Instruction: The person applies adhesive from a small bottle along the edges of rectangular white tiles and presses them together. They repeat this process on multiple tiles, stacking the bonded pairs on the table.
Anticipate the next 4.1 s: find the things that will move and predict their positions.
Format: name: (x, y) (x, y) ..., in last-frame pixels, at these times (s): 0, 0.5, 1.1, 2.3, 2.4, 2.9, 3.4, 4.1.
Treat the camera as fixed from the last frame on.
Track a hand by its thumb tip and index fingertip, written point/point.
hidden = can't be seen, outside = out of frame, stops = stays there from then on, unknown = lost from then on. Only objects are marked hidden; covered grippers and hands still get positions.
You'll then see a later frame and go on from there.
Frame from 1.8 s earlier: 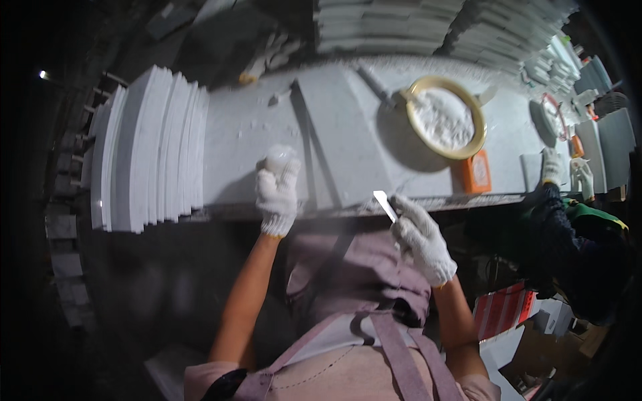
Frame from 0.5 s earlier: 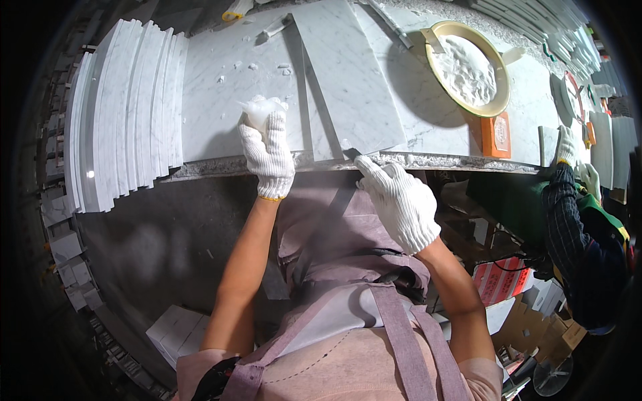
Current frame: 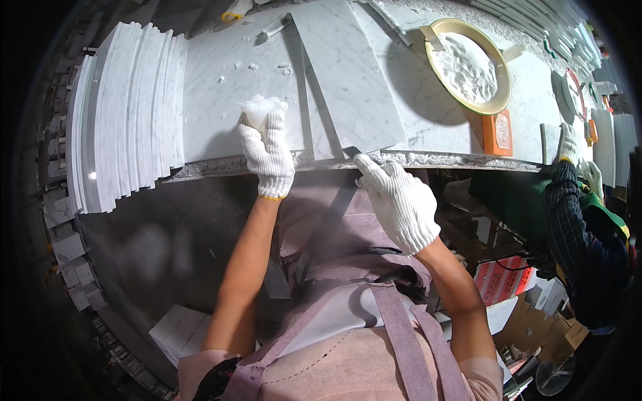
small translucent adhesive bottle: (260, 111) (260, 113) (296, 151) (306, 148) (307, 148) (308, 148) (310, 147) (285, 139)
flat metal scraper blade: (354, 154) (351, 140) (363, 191) (358, 205) stops
left hand: (274, 112)/(254, 102) (275, 117)/(260, 103) (295, 162)/(288, 132) (283, 160)/(300, 129) (283, 159)/(301, 129) (283, 156)/(303, 129) (284, 155)/(304, 130) (290, 150)/(278, 122)
right hand: (366, 184)/(362, 160) (366, 176)/(360, 149) (374, 217)/(371, 191) (366, 217)/(357, 197) (367, 217)/(357, 196) (367, 215)/(357, 194) (367, 216)/(357, 196) (371, 216)/(361, 200)

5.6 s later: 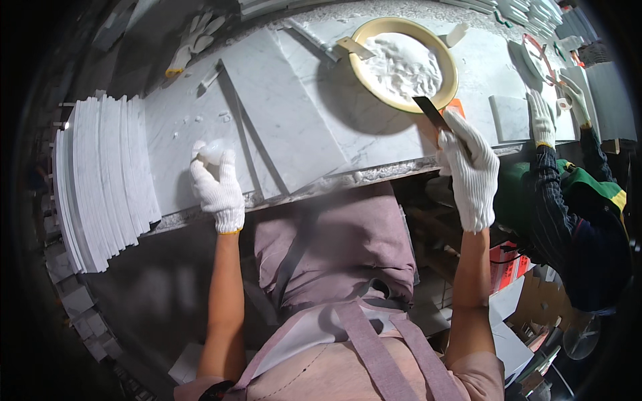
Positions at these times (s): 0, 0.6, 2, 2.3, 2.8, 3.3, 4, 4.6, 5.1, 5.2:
flat metal scraper blade: (432, 114) (397, 90) (346, 172) (381, 180) (350, 187) (330, 181) (328, 174) (326, 178) (324, 178) (324, 184)
right hand: (442, 139)/(445, 118) (412, 93)/(411, 85) (366, 185)/(367, 160) (375, 201)/(363, 192) (360, 208)/(355, 177) (341, 210)/(338, 184) (339, 204)/(334, 180) (334, 210)/(333, 187) (334, 211)/(328, 187) (334, 217)/(329, 192)

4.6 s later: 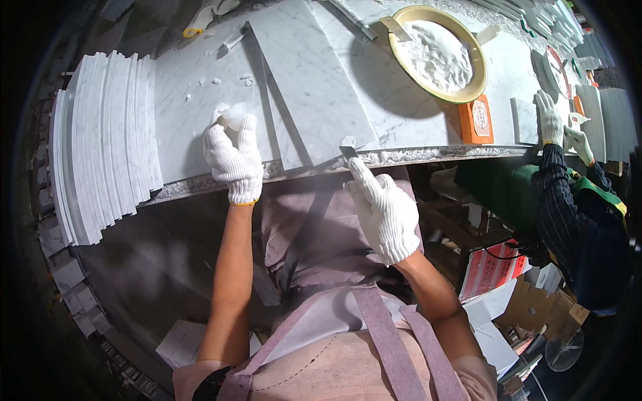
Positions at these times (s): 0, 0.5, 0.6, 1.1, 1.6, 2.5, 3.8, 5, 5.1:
small translucent adhesive bottle: (235, 116) (234, 116) (235, 115) (235, 116) (263, 135) (315, 156) stops
flat metal scraper blade: (350, 154) (348, 155) (347, 160) (350, 161) (370, 185) (361, 184) stops
left hand: (250, 117)/(222, 115) (248, 117)/(223, 112) (249, 117)/(222, 112) (248, 116)/(222, 111) (275, 142)/(255, 115) (298, 166)/(305, 137) (294, 161)/(309, 136) (287, 167)/(304, 140) (288, 169)/(303, 140)
right hand: (355, 189)/(356, 165) (354, 190)/(351, 164) (354, 196)/(352, 170) (352, 196)/(351, 169) (373, 212)/(373, 189) (366, 212)/(365, 185) stops

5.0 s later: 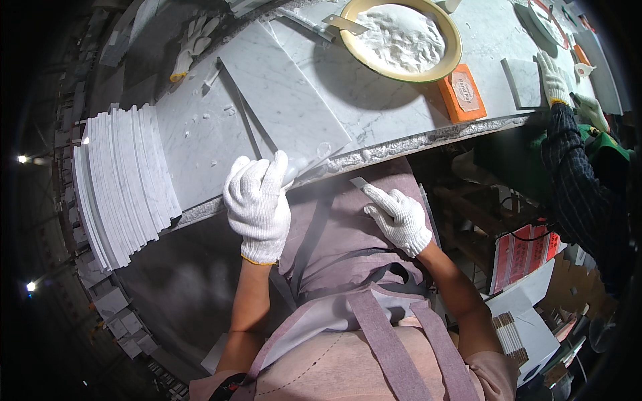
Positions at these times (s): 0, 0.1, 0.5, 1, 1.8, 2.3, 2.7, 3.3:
small translucent adhesive bottle: (289, 170) (288, 170) (233, 161) (204, 137) stops
flat metal scraper blade: (360, 184) (361, 184) (372, 186) (380, 202) hidden hidden hidden hidden
left hand: (278, 182)/(283, 155) (280, 183)/(282, 156) (251, 161)/(229, 150) (215, 132)/(197, 133) (245, 166)/(223, 153) (242, 147)/(227, 139) (240, 146)/(230, 135) (238, 155)/(232, 140)
right hand: (369, 211)/(364, 186) (369, 210)/(364, 186) (382, 212)/(379, 187) (391, 219)/(388, 206) (370, 218)/(368, 206) (359, 204)/(358, 196) (358, 204)/(356, 198) (364, 214)/(361, 206)

